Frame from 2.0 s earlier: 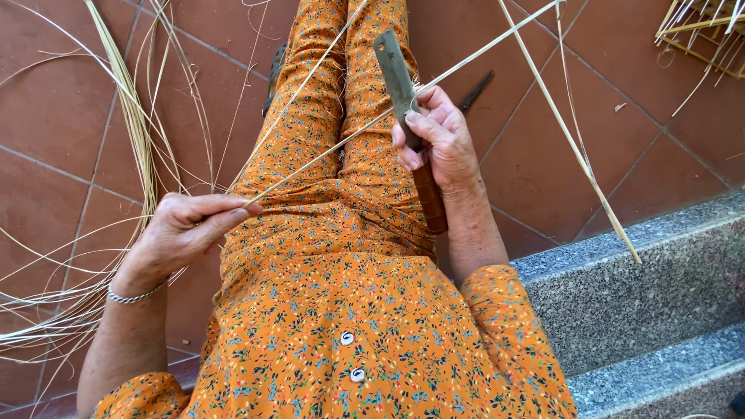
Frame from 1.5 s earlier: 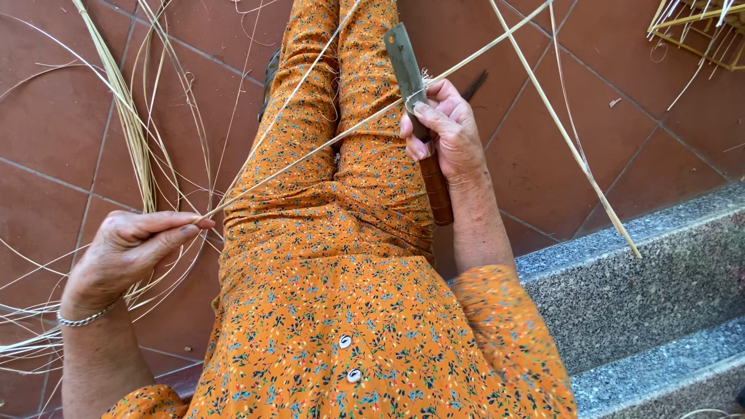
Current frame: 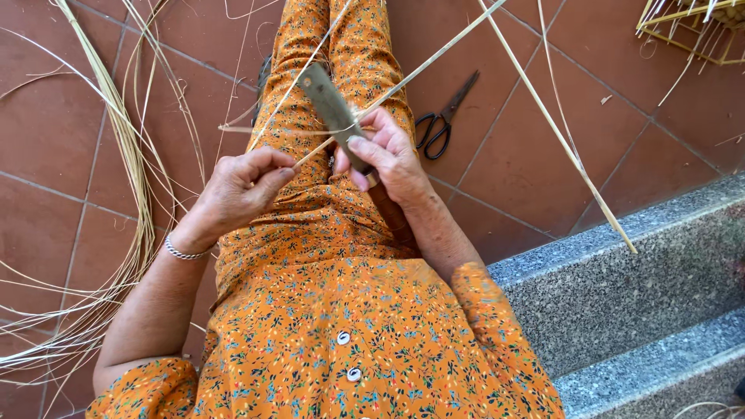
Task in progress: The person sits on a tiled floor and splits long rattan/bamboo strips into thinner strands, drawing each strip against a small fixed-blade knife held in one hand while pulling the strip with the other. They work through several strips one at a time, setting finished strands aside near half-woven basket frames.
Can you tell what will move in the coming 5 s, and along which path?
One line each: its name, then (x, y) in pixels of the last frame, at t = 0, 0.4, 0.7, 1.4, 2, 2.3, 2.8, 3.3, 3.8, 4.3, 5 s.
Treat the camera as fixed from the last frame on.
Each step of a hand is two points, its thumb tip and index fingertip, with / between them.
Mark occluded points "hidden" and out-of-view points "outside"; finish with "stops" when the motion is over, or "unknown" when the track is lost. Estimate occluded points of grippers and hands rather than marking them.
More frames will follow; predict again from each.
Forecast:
knife with wooden handle: (359, 157) (414, 124) (454, 104) (398, 146) (563, 54) (437, 125) (417, 119) (344, 190) (333, 193) (343, 181) (379, 145)
long thin pale rattan strip: (305, 159) (263, 178) (224, 185) (289, 125) (291, 166) (312, 136) (328, 143) (342, 143) (333, 142) (318, 157) (281, 190)
left hand: (292, 173)/(294, 169) (225, 202)/(234, 202) (179, 208)/(191, 203) (271, 147)/(275, 144) (219, 219)/(236, 215) (290, 167)/(297, 167) (274, 202)/(289, 203) (302, 188)/(312, 184) (289, 209)/(302, 208) (264, 226)/(276, 220) (224, 249)/(238, 237)
right hand: (356, 137)/(357, 127) (414, 103)/(420, 90) (460, 83)/(463, 71) (396, 130)/(378, 94) (583, 8)/outside (438, 97)/(422, 73) (417, 94)/(409, 72) (336, 178)/(322, 160) (325, 182)/(316, 172) (330, 166)/(326, 153) (370, 124)/(372, 113)

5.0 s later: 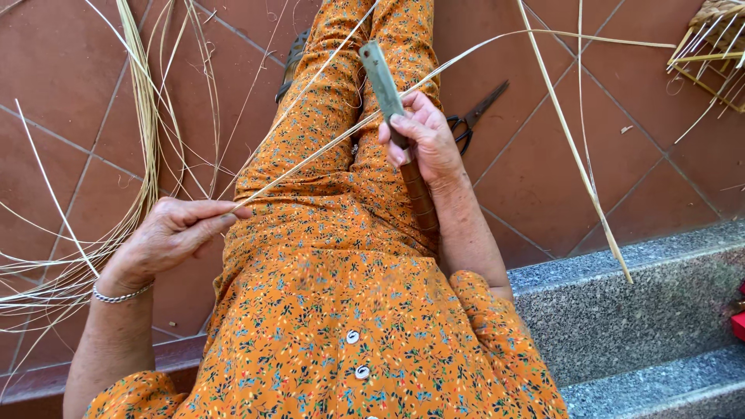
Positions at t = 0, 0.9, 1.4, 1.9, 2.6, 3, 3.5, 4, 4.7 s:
knife with wooden handle: (402, 140) (359, 161) (386, 145) (362, 161) (391, 153) (388, 157) (384, 159) (381, 165) (385, 174)
long thin pale rattan strip: (297, 170) (301, 165) (285, 162) (282, 175) (301, 176) (299, 176) (301, 170) (302, 175) (290, 155)
left hand: (230, 221)/(246, 211) (316, 154)/(317, 157) (294, 161)/(297, 166) (293, 169)/(295, 175) (319, 102)/(320, 112) (307, 102)/(310, 114) (337, 133)/(337, 131) (325, 112)/(323, 117) (330, 116)/(328, 119)
right hand: (397, 117)/(400, 106) (347, 146)/(346, 129) (378, 120)/(375, 104) (361, 141)/(349, 116) (388, 134)/(379, 104) (387, 134)/(376, 105) (384, 140)/(373, 110) (377, 146)/(366, 117) (375, 158)/(369, 118)

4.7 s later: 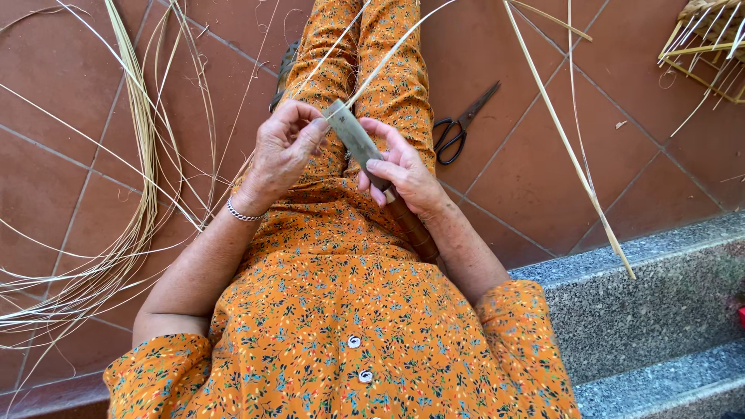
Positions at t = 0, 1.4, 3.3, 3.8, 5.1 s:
knife with wooden handle: (380, 178) (396, 162) (583, 101) (548, 141) (461, 120)
long thin pale rattan strip: (285, 163) (286, 178) (268, 182) (217, 124) (263, 58)
left hand: (323, 124)/(321, 126) (309, 155)/(307, 154) (130, 156)/(100, 169) (221, 130)/(238, 131) (133, 180)/(137, 179)
right hand: (369, 162)/(362, 123) (391, 140)/(370, 113) (602, 56)/(604, 38) (565, 90)/(542, 49) (465, 66)/(445, 5)

